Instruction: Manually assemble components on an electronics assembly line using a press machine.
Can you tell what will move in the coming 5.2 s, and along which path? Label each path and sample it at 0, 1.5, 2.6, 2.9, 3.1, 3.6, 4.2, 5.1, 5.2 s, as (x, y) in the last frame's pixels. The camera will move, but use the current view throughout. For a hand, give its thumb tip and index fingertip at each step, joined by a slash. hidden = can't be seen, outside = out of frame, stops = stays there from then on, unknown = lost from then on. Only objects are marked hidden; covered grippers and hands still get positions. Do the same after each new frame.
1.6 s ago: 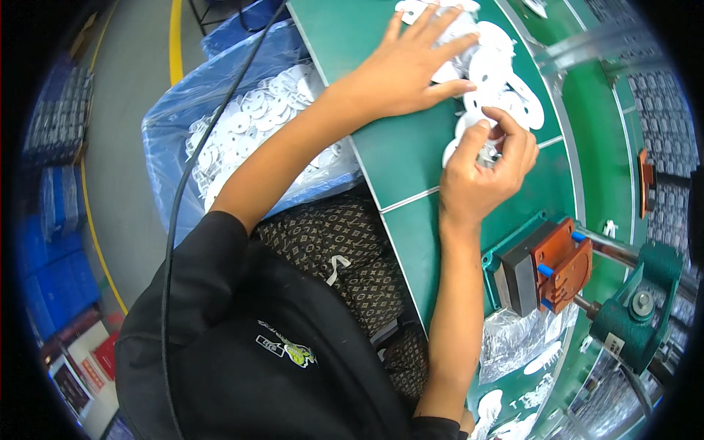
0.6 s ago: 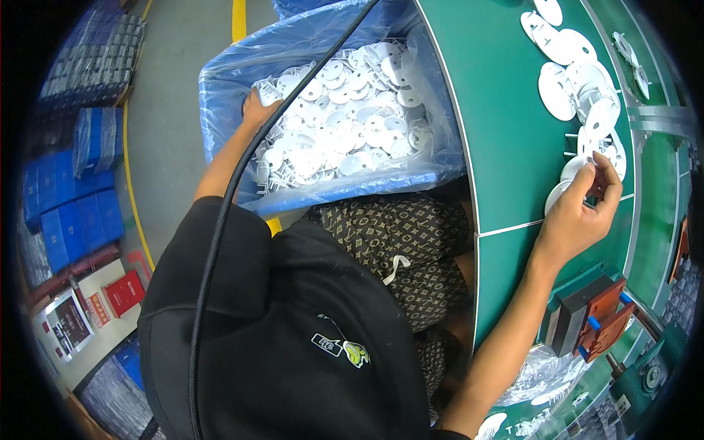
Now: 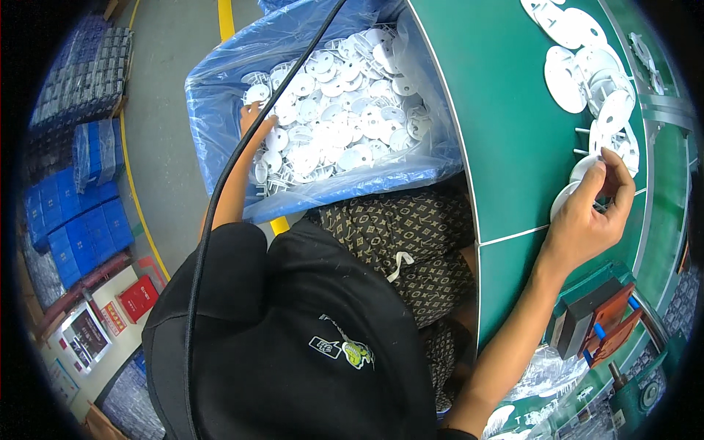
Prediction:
white plastic disc with prongs: (564, 201) (564, 201) (565, 211) (557, 219) (552, 227) (538, 275) (532, 284) (551, 302) (551, 299)
handful of white plastic discs: (257, 99) (580, 77) (613, 110) stops
thin metal pin: hidden hidden hidden hidden (540, 325) (521, 300) (514, 298) hidden hidden
left hand: (276, 117)/(259, 100) (571, 119)/(588, 50) (531, 205)/(564, 206) (531, 210)/(556, 211) (535, 211)/(562, 210) (561, 251)/(536, 241) (553, 265)/(532, 254) (560, 239)/(581, 224) (542, 250)/(569, 243)
right hand: (599, 165)/(603, 152) (617, 190)/(622, 180) (528, 338)/(530, 338) (538, 319)/(534, 326) (539, 328)/(537, 327) (516, 309)/(522, 304) (508, 303)/(518, 305) (522, 288)/(538, 285) (519, 286)/(537, 282)

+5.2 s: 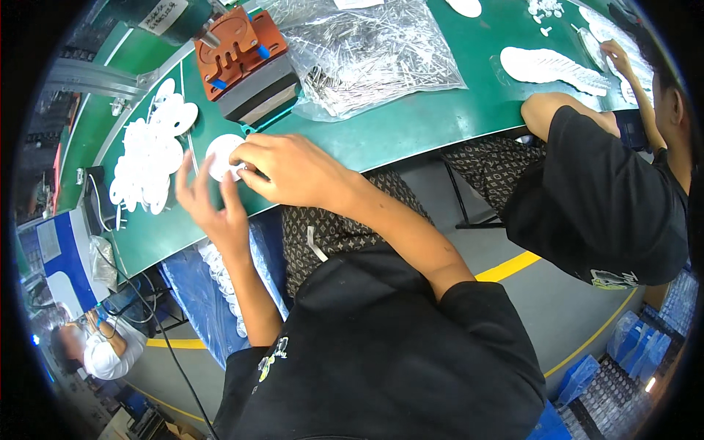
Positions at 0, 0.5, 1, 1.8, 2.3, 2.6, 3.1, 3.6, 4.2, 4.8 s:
white plastic disc with prongs: (225, 157) (214, 150) (239, 40) (243, 38) (246, 40) (226, 71) (256, 51) (480, 14) (470, 8) (470, 8)
white plastic disc with prongs: (184, 118) (184, 118) (184, 118) (184, 118) (184, 118) (184, 118) (184, 118) (192, 115) (184, 102) (201, 115)
left hand: (219, 170)/(202, 155) (218, 168)/(210, 153) (260, 68)/(231, 45) (267, 63)/(226, 25) (254, 63)/(232, 35) (226, 86)/(221, 70) (218, 83)/(236, 72) (187, 106)/(170, 98) (197, 103)/(191, 99) (183, 116)/(189, 113)
right hand: (246, 177)/(240, 160) (274, 148)/(258, 137) (284, 137)/(272, 132) unknown

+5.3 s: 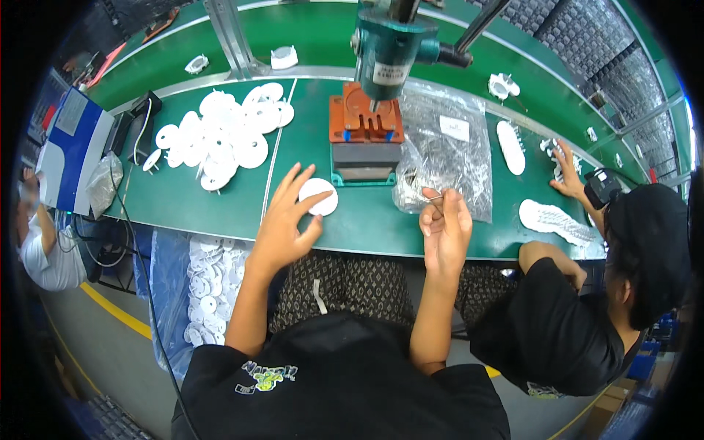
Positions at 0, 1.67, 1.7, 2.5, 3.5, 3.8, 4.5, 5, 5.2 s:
white plastic disc with prongs: (318, 197) (329, 208) (329, 208) (398, 102) (382, 103) (382, 103) (373, 104) (381, 150) (397, 166)
press lever with red knob: hidden hidden hidden hidden (492, 233) (551, 43) outside stops
white plastic housing: hidden hidden hidden (305, 48) (306, 51) (325, 48) (343, 42) hidden hidden
left hand: (316, 216)/(327, 192) (315, 230)/(319, 206) (314, 230)/(317, 206) (384, 129)/(370, 94) (317, 55)/(306, 55) (317, 42)/(324, 43) (363, 136)/(363, 91) (373, 165)/(369, 146) (387, 183)/(392, 154)
right hand: (451, 189)/(441, 191) (350, 214)/(361, 190) (361, 217)/(370, 197) (384, 215)/(387, 208) (507, 252)/(495, 217) (578, 176)/(581, 116) (383, 134)/(394, 104) (354, 164)/(385, 122) (365, 176)/(407, 139)

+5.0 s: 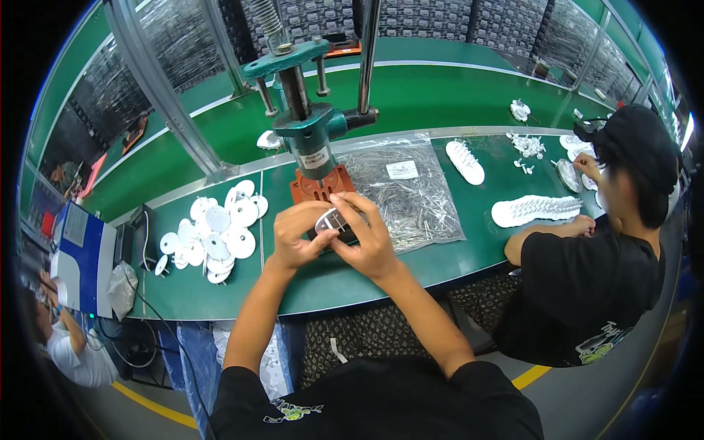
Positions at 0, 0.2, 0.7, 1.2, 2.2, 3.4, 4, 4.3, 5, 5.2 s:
white plastic disc with prongs: (332, 221) (349, 229) (484, 176) (481, 180) (476, 177) stops
white plastic disc with prongs: hidden hidden (242, 242) (242, 242) (242, 242) (266, 265) (279, 258) (279, 269) (289, 281) (291, 282)
thin metal pin: hidden hidden hidden hidden hidden hidden (377, 230) (372, 242) (306, 282) (304, 282)
left hand: (338, 232)/(331, 217) (354, 243)/(351, 217) (325, 209)/(301, 178) (343, 208)/(298, 168) (319, 236)/(289, 197) (268, 261)/(265, 241) (282, 272)/(284, 257) (292, 278)/(285, 265) (300, 291)/(297, 274) (301, 292)/(298, 274)
right hand: (324, 236)/(333, 196) (336, 242)/(355, 202) (474, 179)/(489, 166) (471, 184)/(486, 169) (515, 432)/(525, 427) (373, 244)/(373, 234) (382, 237)/(383, 231) (384, 246)/(375, 241) (312, 286)/(311, 279) (313, 290)/(309, 283)

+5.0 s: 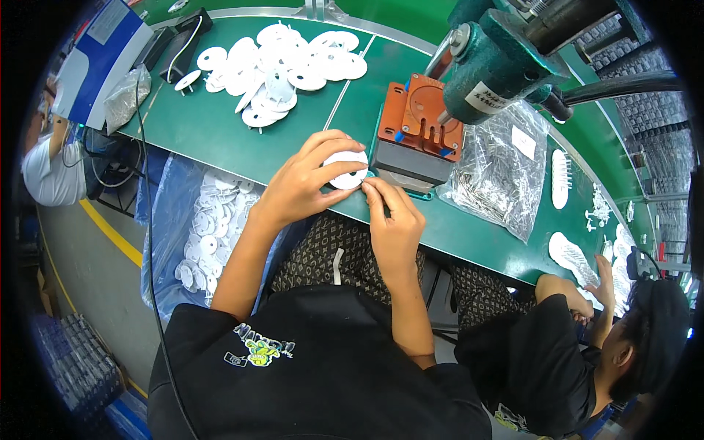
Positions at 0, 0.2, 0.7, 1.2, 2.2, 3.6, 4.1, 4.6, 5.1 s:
white plastic disc with prongs: (345, 169) (347, 171) (337, 157) (398, 154) (425, 115) (406, 212) (562, 208) (554, 203) (560, 203)
white plastic disc with prongs: hidden hidden hidden hidden hidden hidden (326, 52) (354, 42) (351, 148)
left hand: (348, 186)/(362, 167) (347, 188)/(361, 168) (335, 174)/(345, 144) (389, 178)/(406, 154) (427, 145)/(430, 92) (388, 222)/(395, 207) (314, 71)/(332, 49) (333, 58)/(348, 42) (347, 163)/(354, 139)
right hand: (368, 190)/(371, 181) (366, 195)/(367, 185) (345, 182)/(353, 158) (412, 203)/(434, 180) (597, 139)/(662, 149) (383, 222)/(407, 218) (553, 199)/(564, 203) (544, 195)/(557, 199) (466, 194)/(472, 185)

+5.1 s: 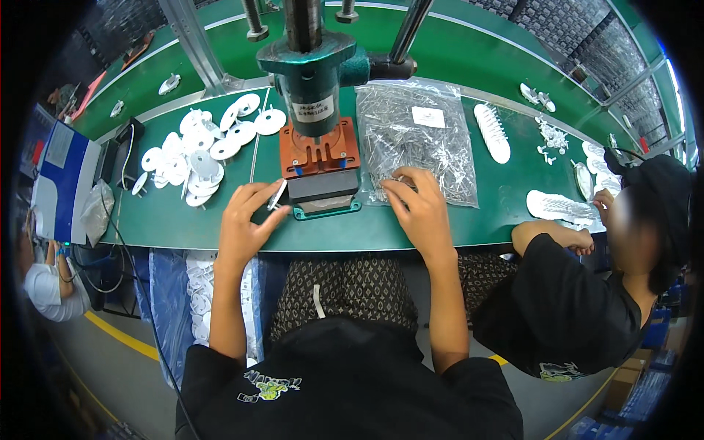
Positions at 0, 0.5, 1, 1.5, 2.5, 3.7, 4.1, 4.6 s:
white plastic disc with prongs: (277, 195) (275, 206) (281, 218) (279, 223) hidden (320, 142) (324, 140) (330, 140)
press lever with red knob: hidden hidden hidden hidden hidden hidden outside (501, 252)
thin metal pin: hidden (385, 173) (287, 223) (274, 222) hidden hidden hidden hidden
left hand: (279, 209)/(276, 187) (289, 222)/(284, 197) (293, 230)/(284, 213) (292, 227)/(283, 211) (278, 242)/(278, 207) (335, 166)/(317, 132) (326, 175)/(319, 143) (328, 168)/(320, 125)
right hand: (394, 191)/(395, 180) (389, 181)/(390, 171) (290, 224)/(292, 219) (277, 222)/(281, 219) (268, 229)/(263, 220) (383, 193)/(392, 170) unknown

